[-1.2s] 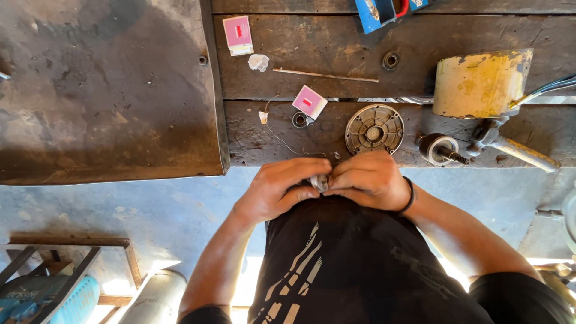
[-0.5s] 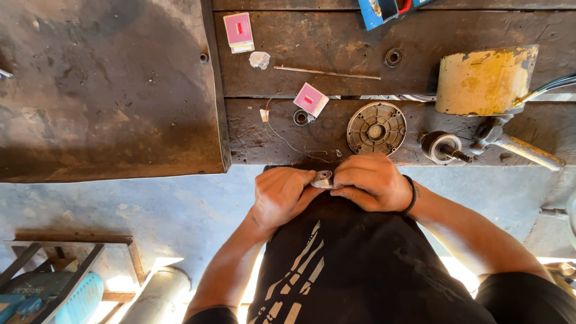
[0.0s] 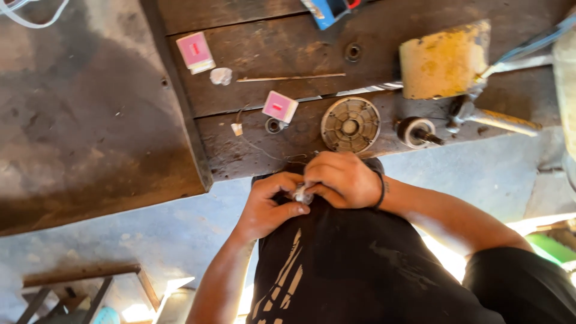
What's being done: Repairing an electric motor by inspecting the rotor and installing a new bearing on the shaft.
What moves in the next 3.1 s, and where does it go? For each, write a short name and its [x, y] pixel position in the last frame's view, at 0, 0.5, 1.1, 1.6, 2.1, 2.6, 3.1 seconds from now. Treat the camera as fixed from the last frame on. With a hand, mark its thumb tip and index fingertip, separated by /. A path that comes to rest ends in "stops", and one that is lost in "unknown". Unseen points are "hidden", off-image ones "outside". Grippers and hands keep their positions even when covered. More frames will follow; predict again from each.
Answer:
small steel ball bearing: [303, 194] [291, 197] [250, 166] [378, 162] [454, 142] [447, 139] [444, 140]
crumpled clear plastic wrapper: [301, 193] [291, 197] [290, 147] [285, 130] stops
left hand: [308, 206]/[296, 197] [306, 207]/[290, 189] [250, 174]/[248, 159] [373, 163]/[377, 136] [445, 147]/[442, 134] [438, 142]/[438, 129] [443, 141]/[442, 130]
right hand: [307, 186]/[305, 179] [307, 196]/[306, 190] [301, 159]/[296, 149] [367, 172]/[376, 148] [439, 147]/[461, 130] [434, 144]/[454, 126] [430, 151]/[448, 128]

